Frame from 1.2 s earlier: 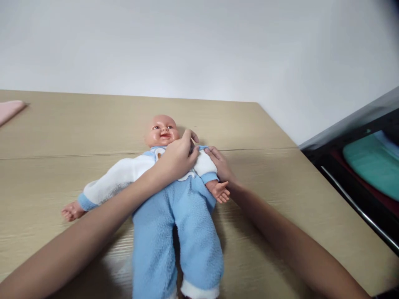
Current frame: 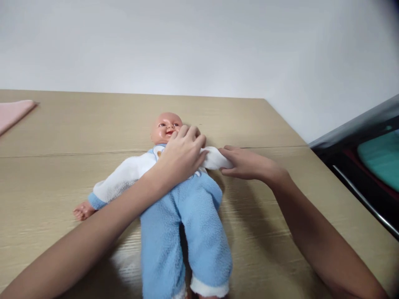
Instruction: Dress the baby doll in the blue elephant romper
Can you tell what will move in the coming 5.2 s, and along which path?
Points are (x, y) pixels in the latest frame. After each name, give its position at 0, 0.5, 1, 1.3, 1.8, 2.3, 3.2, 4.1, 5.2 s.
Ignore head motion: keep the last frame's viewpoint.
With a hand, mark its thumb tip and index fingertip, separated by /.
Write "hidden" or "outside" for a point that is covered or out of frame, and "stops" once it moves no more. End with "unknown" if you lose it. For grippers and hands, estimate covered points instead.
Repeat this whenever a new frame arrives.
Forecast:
baby doll in blue elephant romper: (180, 190) (180, 191) (181, 191) (184, 190) (186, 189) (186, 187) (187, 187) (192, 185) (172, 190)
left hand: (207, 151)/(203, 149) (220, 175)/(216, 177) (162, 178)/(164, 174) (142, 191)/(145, 187) (142, 186)/(147, 184) (144, 185)/(140, 188) (224, 167)/(223, 151) (236, 137)/(247, 123) (155, 157)/(148, 149)
right hand: (220, 171)/(219, 163) (219, 189)/(214, 187) (215, 180)/(217, 184) (214, 173)/(214, 170) (215, 164)/(212, 175) (212, 163)/(216, 164) (236, 156)/(249, 170) (244, 156)/(252, 170) (205, 187)/(204, 181)

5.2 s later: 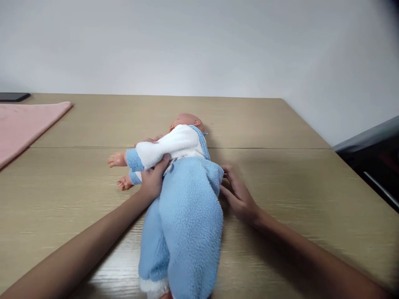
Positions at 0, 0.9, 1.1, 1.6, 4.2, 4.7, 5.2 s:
baby doll in blue elephant romper: (184, 183) (169, 181) (175, 181) (181, 182) (164, 177) stops
left hand: (170, 151)/(163, 145) (148, 155)/(164, 153) (149, 155)/(156, 152) (164, 157)/(164, 154) unknown
right hand: (215, 182)/(215, 177) (199, 172)/(200, 171) (199, 166)/(201, 168) (199, 172)/(195, 174) (193, 174)/(193, 174) (194, 172)/(198, 168) (179, 150)/(188, 159)

